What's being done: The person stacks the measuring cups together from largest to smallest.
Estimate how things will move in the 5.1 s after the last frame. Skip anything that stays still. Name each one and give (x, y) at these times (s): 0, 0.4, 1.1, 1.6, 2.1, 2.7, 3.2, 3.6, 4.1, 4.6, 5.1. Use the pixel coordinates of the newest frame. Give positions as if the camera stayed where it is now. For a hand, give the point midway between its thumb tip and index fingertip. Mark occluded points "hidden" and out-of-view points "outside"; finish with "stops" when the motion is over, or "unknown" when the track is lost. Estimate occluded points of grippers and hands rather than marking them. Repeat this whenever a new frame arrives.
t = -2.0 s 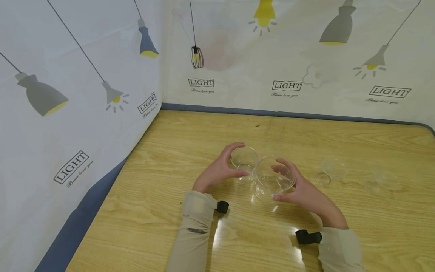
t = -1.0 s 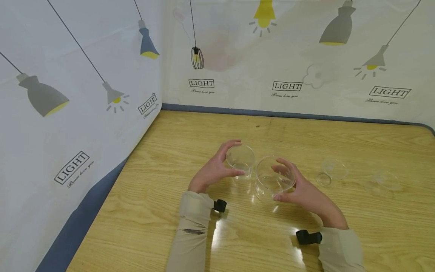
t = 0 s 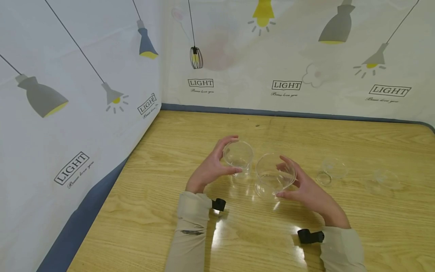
medium clear glass beaker: (239, 159) (238, 157) (236, 155) (236, 154) (235, 151) (236, 148) (242, 148) (245, 150) (253, 152) (259, 155) (263, 156)
left hand: (239, 153) (238, 151) (238, 149) (236, 148) (235, 146) (237, 144) (243, 142) (246, 143) unknown

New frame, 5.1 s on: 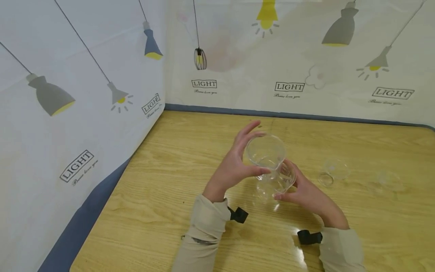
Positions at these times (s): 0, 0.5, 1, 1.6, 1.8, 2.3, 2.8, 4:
medium clear glass beaker: (266, 156) (270, 156) (276, 156) (278, 160) (278, 161) (279, 164) (279, 166) (279, 170)
left hand: (265, 152) (270, 150) (276, 152) (278, 156) (277, 157) (280, 160) (279, 162) (280, 166)

